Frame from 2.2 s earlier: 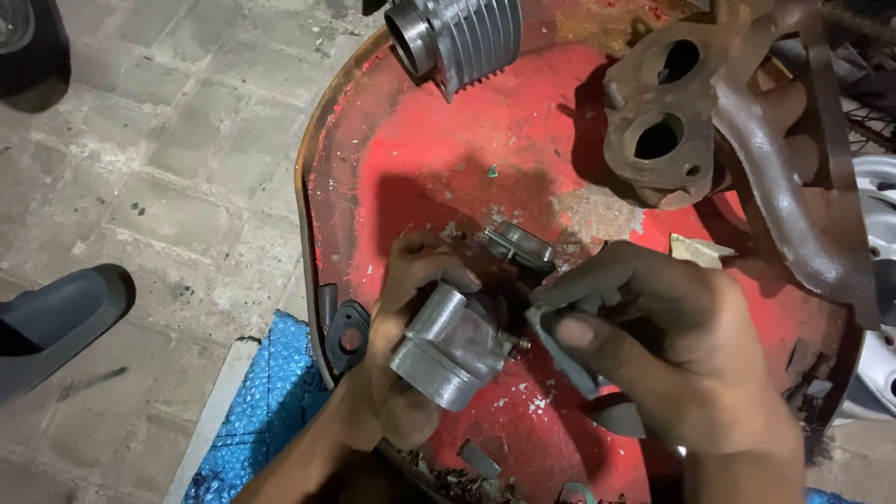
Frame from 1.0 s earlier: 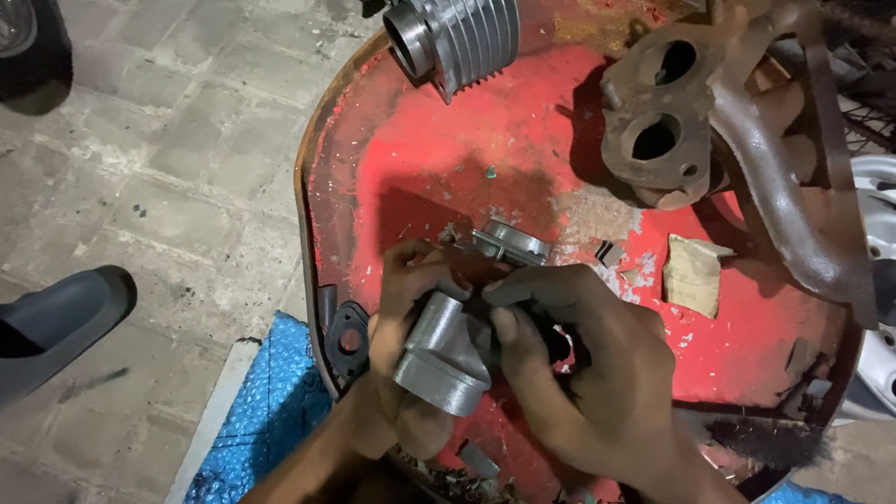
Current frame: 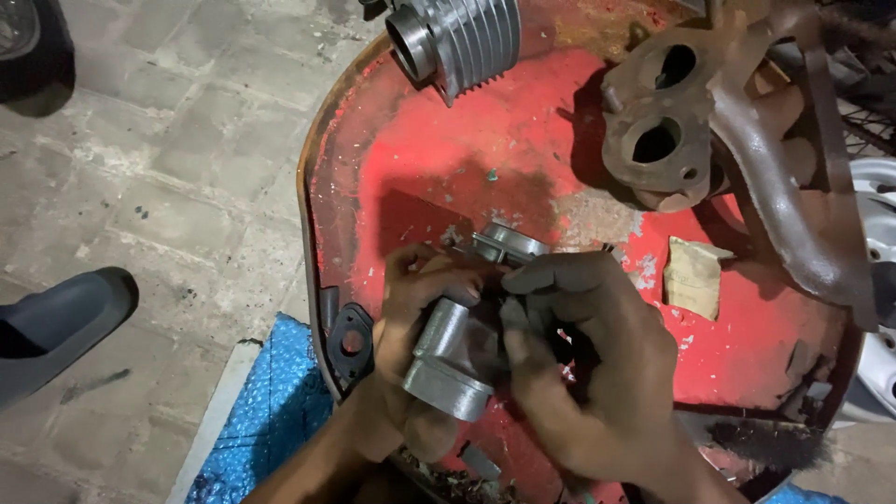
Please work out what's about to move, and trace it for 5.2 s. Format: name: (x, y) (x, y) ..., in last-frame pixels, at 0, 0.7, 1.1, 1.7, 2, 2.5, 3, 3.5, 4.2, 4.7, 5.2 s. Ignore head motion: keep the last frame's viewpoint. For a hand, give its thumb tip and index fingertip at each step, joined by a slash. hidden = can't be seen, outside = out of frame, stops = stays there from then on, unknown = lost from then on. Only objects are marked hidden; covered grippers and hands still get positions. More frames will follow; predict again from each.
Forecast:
folded gray sandpaper piece: (512, 314) (546, 281) (524, 339) (535, 348) (541, 358) (546, 364) (545, 370) (541, 376) (528, 376) (519, 360) (526, 327)
left hand: (433, 434)/(474, 292) (434, 405)/(486, 293) (430, 410)/(470, 300) (434, 397)/(464, 303) (418, 405)/(465, 311) (422, 411)/(463, 311) (422, 412)/(465, 306) (468, 318)/(457, 320) (427, 388)/(460, 307) (476, 324)/(472, 319) (423, 449)/(499, 282)
right hand: (524, 331)/(519, 284) (547, 272)/(563, 265) (562, 310)/(517, 319) (577, 291)/(530, 330) (567, 315)/(531, 342) (566, 309)/(532, 344) (557, 308)/(534, 351) (570, 308)/(526, 354) (548, 357)/(538, 390) (544, 341)/(520, 341) (542, 322)/(530, 326)

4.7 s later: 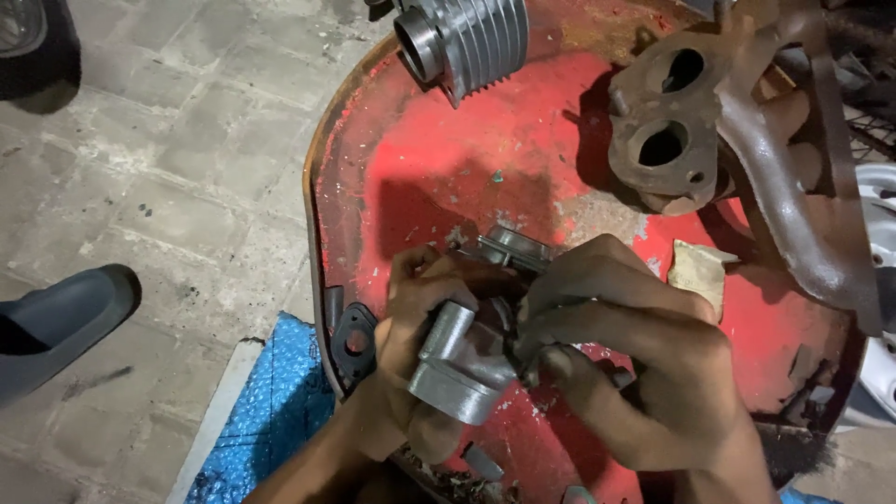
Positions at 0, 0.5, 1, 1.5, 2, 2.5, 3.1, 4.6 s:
silver metal carburetor body: (473, 344) (475, 346) (473, 341) (475, 344) (474, 345) (482, 352) (485, 353) (462, 330)
folded gray sandpaper piece: (526, 361) (533, 329) (530, 322) (532, 335) (541, 340) (547, 362) (555, 378) (597, 320)
left hand: (481, 326)/(477, 321) (431, 449)/(505, 284) (441, 431)/(477, 289) (433, 423)/(475, 306) (470, 326)/(472, 308) (486, 362)/(508, 308) (447, 426)/(490, 300) (428, 421)/(453, 285)
right hand: (551, 342)/(527, 343) (549, 324)/(537, 328) (548, 329)/(534, 325) (547, 334)/(536, 336) (554, 323)/(536, 328) (567, 322)/(533, 350) (576, 313)/(544, 364) (606, 322)/(589, 309)

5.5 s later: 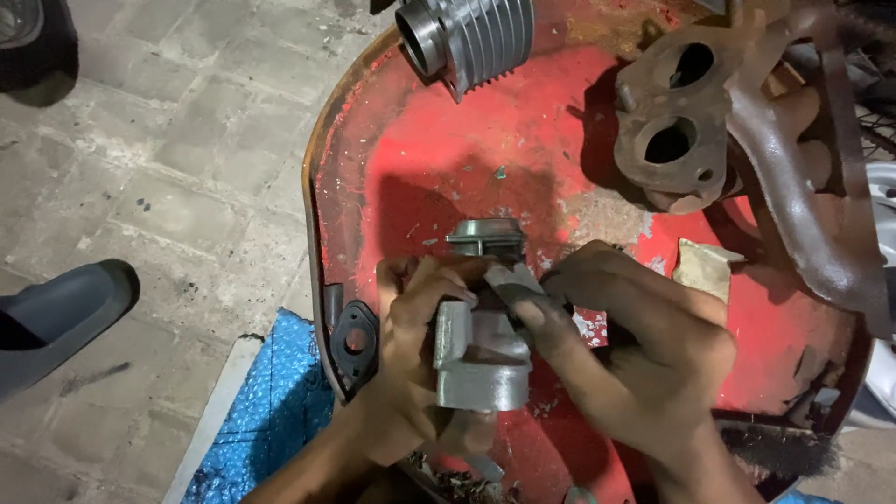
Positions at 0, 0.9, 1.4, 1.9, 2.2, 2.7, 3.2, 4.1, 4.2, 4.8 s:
silver metal carburetor body: (483, 333) (474, 330) (479, 337) (481, 336) (481, 336) (492, 339) (493, 343) (475, 313) (479, 313) (490, 313)
folded gray sandpaper piece: (515, 280) (521, 299) (525, 310) (522, 306) (515, 303) (533, 306) (541, 314) (545, 295) (577, 263) (543, 295)
left hand: (495, 421)/(485, 316) (474, 436)/(492, 280) (470, 443)/(509, 318) (477, 404)/(467, 297) (476, 433)/(466, 298) (494, 420)/(476, 297) (489, 463)/(499, 326) (469, 395)/(457, 265) (478, 383)/(468, 261) (502, 376)/(467, 273)
right hand: (521, 302)/(549, 300) (525, 317)/(552, 308) (534, 331)/(533, 300) (522, 315)/(535, 304) (514, 316)/(538, 317) (527, 320)/(543, 300) (545, 331)/(545, 296) (537, 294)/(566, 286) (578, 270)/(598, 257) (550, 300)/(556, 294)

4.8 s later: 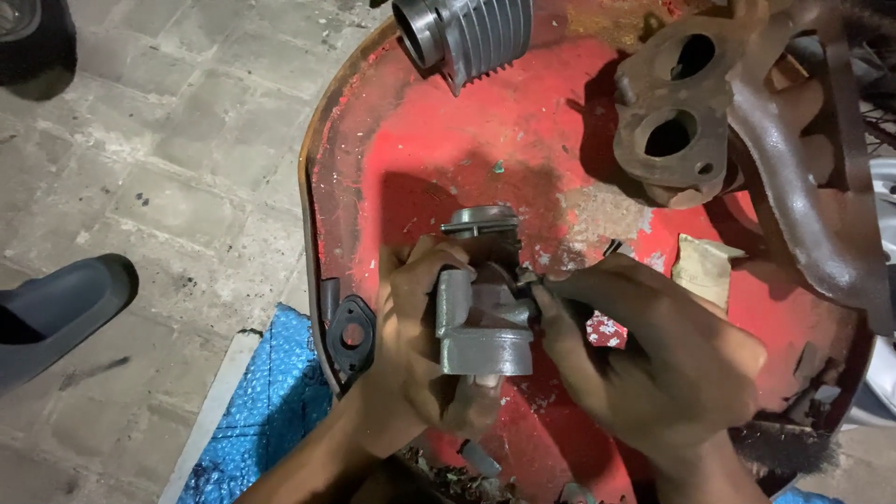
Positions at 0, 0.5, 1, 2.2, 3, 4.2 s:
folded gray sandpaper piece: (538, 287) (530, 295) (526, 293) (536, 283) (537, 284) (556, 316)
left hand: (494, 368)/(461, 264) (493, 377)/(490, 253) (487, 380)/(459, 258) (488, 366)/(452, 267) (485, 397)/(465, 267) (455, 379)/(497, 274)
right hand: (545, 292)/(551, 286) (552, 288)/(550, 293) (542, 289)/(542, 294) (545, 276)/(568, 278) (549, 273)/(561, 279) (587, 284)/(568, 299)

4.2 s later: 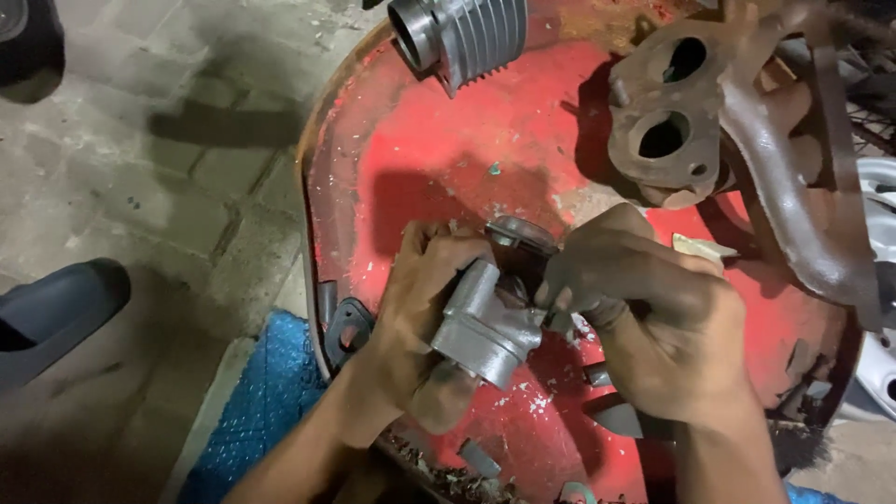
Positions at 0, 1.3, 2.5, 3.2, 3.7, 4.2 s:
left hand: (462, 379)/(499, 275) (459, 372)/(506, 256) (466, 348)/(507, 272) (477, 342)/(512, 262) (467, 356)/(517, 260) (472, 356)/(516, 252)
right hand: (590, 284)/(570, 299) (590, 287)/(570, 298) (589, 285)/(571, 293) (584, 267)/(566, 293) (585, 281)/(567, 281) (582, 280)/(569, 287)

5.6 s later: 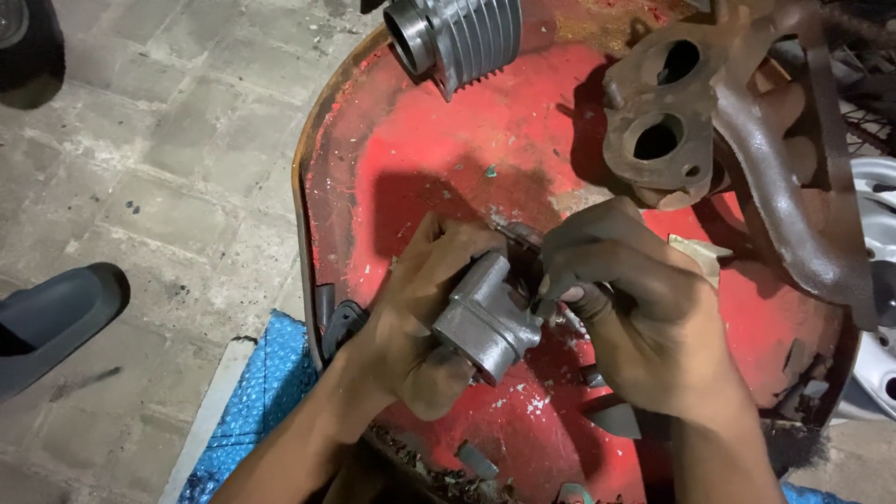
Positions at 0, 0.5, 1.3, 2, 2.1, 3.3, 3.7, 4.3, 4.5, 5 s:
silver metal carburetor body: (494, 308) (499, 313) (502, 315) (504, 315) (504, 315) (497, 315) (479, 303) (469, 307) stops
folded gray sandpaper piece: (546, 304) (552, 322) (561, 346) (561, 323) (558, 335) (553, 328) (573, 274) (526, 338) (522, 338) (539, 351)
left hand: (468, 347)/(512, 267) (485, 349)/(523, 279) (479, 363)/(512, 261) (485, 367)/(525, 279) (486, 356)/(529, 291) (477, 359)/(520, 274) (445, 355)/(495, 265) (423, 358)/(486, 263) (417, 363)/(478, 267) (398, 388)/(482, 264)
right hand: (577, 270)/(553, 291) (575, 277)/(554, 319) (592, 316)/(561, 319) (583, 296)/(560, 301) (582, 303)/(562, 324) (580, 293)/(552, 306) (596, 255)/(590, 254) (535, 296)/(559, 314) (525, 295)/(538, 310) (527, 310)/(547, 322)

